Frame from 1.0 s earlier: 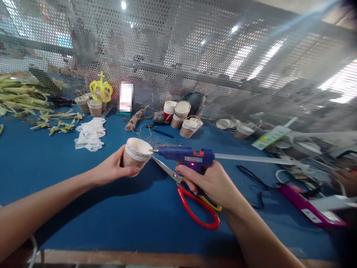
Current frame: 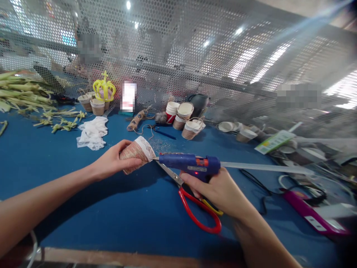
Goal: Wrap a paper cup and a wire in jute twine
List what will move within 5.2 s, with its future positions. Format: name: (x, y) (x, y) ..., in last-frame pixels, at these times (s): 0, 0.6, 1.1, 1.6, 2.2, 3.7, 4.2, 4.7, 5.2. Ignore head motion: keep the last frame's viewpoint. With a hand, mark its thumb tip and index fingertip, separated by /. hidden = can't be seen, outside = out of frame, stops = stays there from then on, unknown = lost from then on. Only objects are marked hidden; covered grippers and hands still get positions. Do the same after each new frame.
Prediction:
twine-wrapped paper cup with lace rim: (137, 154) (136, 154) (136, 155) (137, 161) (138, 167) (133, 146) (141, 140) stops
blue hot glue gun: (192, 163) (192, 164) (193, 163) (194, 162) (190, 160) (191, 146) (186, 147) (187, 149) (188, 151)
left hand: (143, 159)/(139, 148) (142, 155)/(139, 148) (141, 154)/(139, 150) (138, 150)/(147, 158) (141, 156)/(149, 161) (138, 157)/(131, 138) (121, 148)/(125, 139) (126, 119)/(125, 116) unknown
right hand: (180, 174)/(194, 190) (180, 172)/(181, 176) (180, 172)/(194, 186) (183, 173)/(184, 178) (183, 170)/(180, 178) (185, 150)/(187, 156) (185, 148)/(191, 159) (188, 149)/(193, 161) (189, 152)/(193, 159)

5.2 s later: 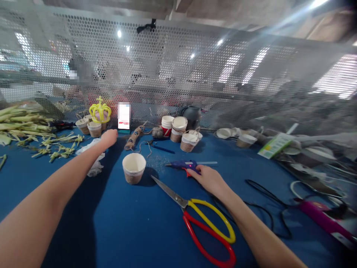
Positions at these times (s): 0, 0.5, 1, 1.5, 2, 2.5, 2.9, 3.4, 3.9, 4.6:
thin metal wire: hidden hidden (70, 98) (157, 167) (155, 236) outside outside outside (154, 240) (146, 202)
right hand: (188, 168)/(194, 175) (189, 169)/(194, 175) (172, 173)/(167, 165) (246, 200)/(233, 190) (193, 175)/(180, 178) (152, 211)/(151, 223) (148, 213)/(149, 226) (161, 206)/(134, 222) (157, 186)/(140, 220) (147, 200)/(148, 213)

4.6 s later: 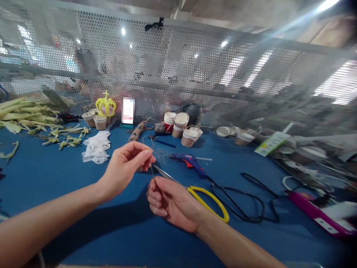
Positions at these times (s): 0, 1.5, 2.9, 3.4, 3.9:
thin metal wire: (154, 179) (154, 183) (150, 173) stops
left hand: (151, 151)/(149, 154) (142, 142)/(142, 145) (137, 137)/(138, 140) (136, 134)/(135, 136) (135, 131)/(133, 135)
right hand: (155, 178)/(155, 188) (160, 176)/(146, 193) (156, 179)/(158, 196) stops

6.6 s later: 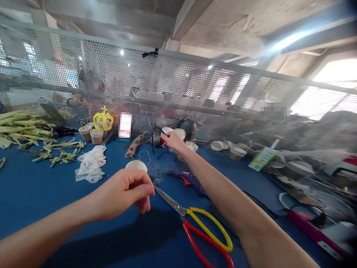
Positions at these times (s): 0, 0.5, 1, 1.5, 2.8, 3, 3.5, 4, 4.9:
thin metal wire: (160, 206) (162, 199) (167, 211) (147, 218) (135, 226) (135, 224) (135, 224) (133, 222) (133, 222)
blue-handled pliers: (157, 134) (186, 167) (197, 185) (177, 203) (173, 206) stops
left hand: (155, 186)/(149, 197) (164, 198)/(155, 211) (174, 214)/(164, 225) (159, 190)/(156, 193) (161, 198)/(156, 204) (161, 198)/(155, 203) (162, 197)/(156, 204) (160, 193)/(152, 199) (159, 193)/(154, 200)
right hand: (159, 136)/(160, 139) (198, 177)/(202, 198) (185, 190)/(166, 173) (168, 210)/(165, 179) (167, 210)/(164, 184) (167, 210)/(164, 186) (167, 210)/(163, 189) (168, 208)/(163, 190) (168, 207)/(164, 194)

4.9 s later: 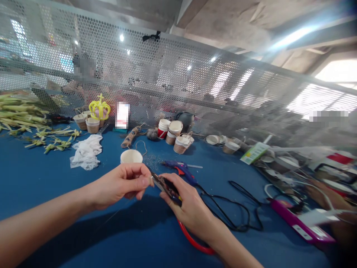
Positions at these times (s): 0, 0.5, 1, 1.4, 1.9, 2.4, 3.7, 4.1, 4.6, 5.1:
thin metal wire: (126, 204) (126, 204) (125, 204) (127, 204) (130, 207) (138, 203) (114, 213) (114, 209) (114, 205) (135, 201)
left hand: (153, 178)/(148, 185) (153, 180)/(149, 187) (153, 180)/(148, 187) (152, 176)/(148, 187) (154, 179)/(146, 187) (153, 186)/(143, 189) (145, 185)/(145, 196) (143, 178)/(134, 186) (144, 183)/(147, 197) (145, 183)/(142, 189)
right hand: (161, 192)/(158, 180) (161, 194)/(159, 175) (160, 194)/(158, 179) (160, 194)/(158, 178) (159, 196)/(157, 181) (160, 197)/(156, 185) (155, 197)/(150, 189) (156, 190)/(153, 186) (155, 197)/(150, 192) (156, 189)/(153, 184)

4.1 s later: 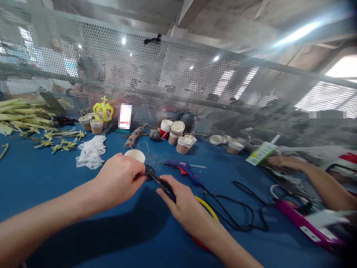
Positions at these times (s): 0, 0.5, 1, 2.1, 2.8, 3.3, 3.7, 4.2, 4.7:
thin metal wire: (119, 204) (119, 200) (139, 197) (138, 209) (143, 205) (127, 192) (149, 170) (142, 194) (137, 199)
blue-handled pliers: (163, 185) (164, 188) (166, 185) (167, 186) (167, 182) (169, 179) (167, 180) (162, 187) (162, 186)
left hand: (146, 176)/(137, 184) (147, 180)/(150, 194) (148, 181)/(145, 186) (151, 185)/(143, 194) (152, 186)/(140, 190) (148, 175)/(149, 190) (145, 173)/(136, 182) (151, 178)/(138, 185) (152, 178)/(141, 191)
right hand: (158, 188)/(156, 184) (158, 195)/(153, 190) (159, 187)/(155, 183) (159, 188)/(154, 184) (160, 185)/(156, 183) (163, 183)/(159, 180) (161, 181)/(160, 178) (156, 191)/(151, 183) (157, 190)/(152, 185)

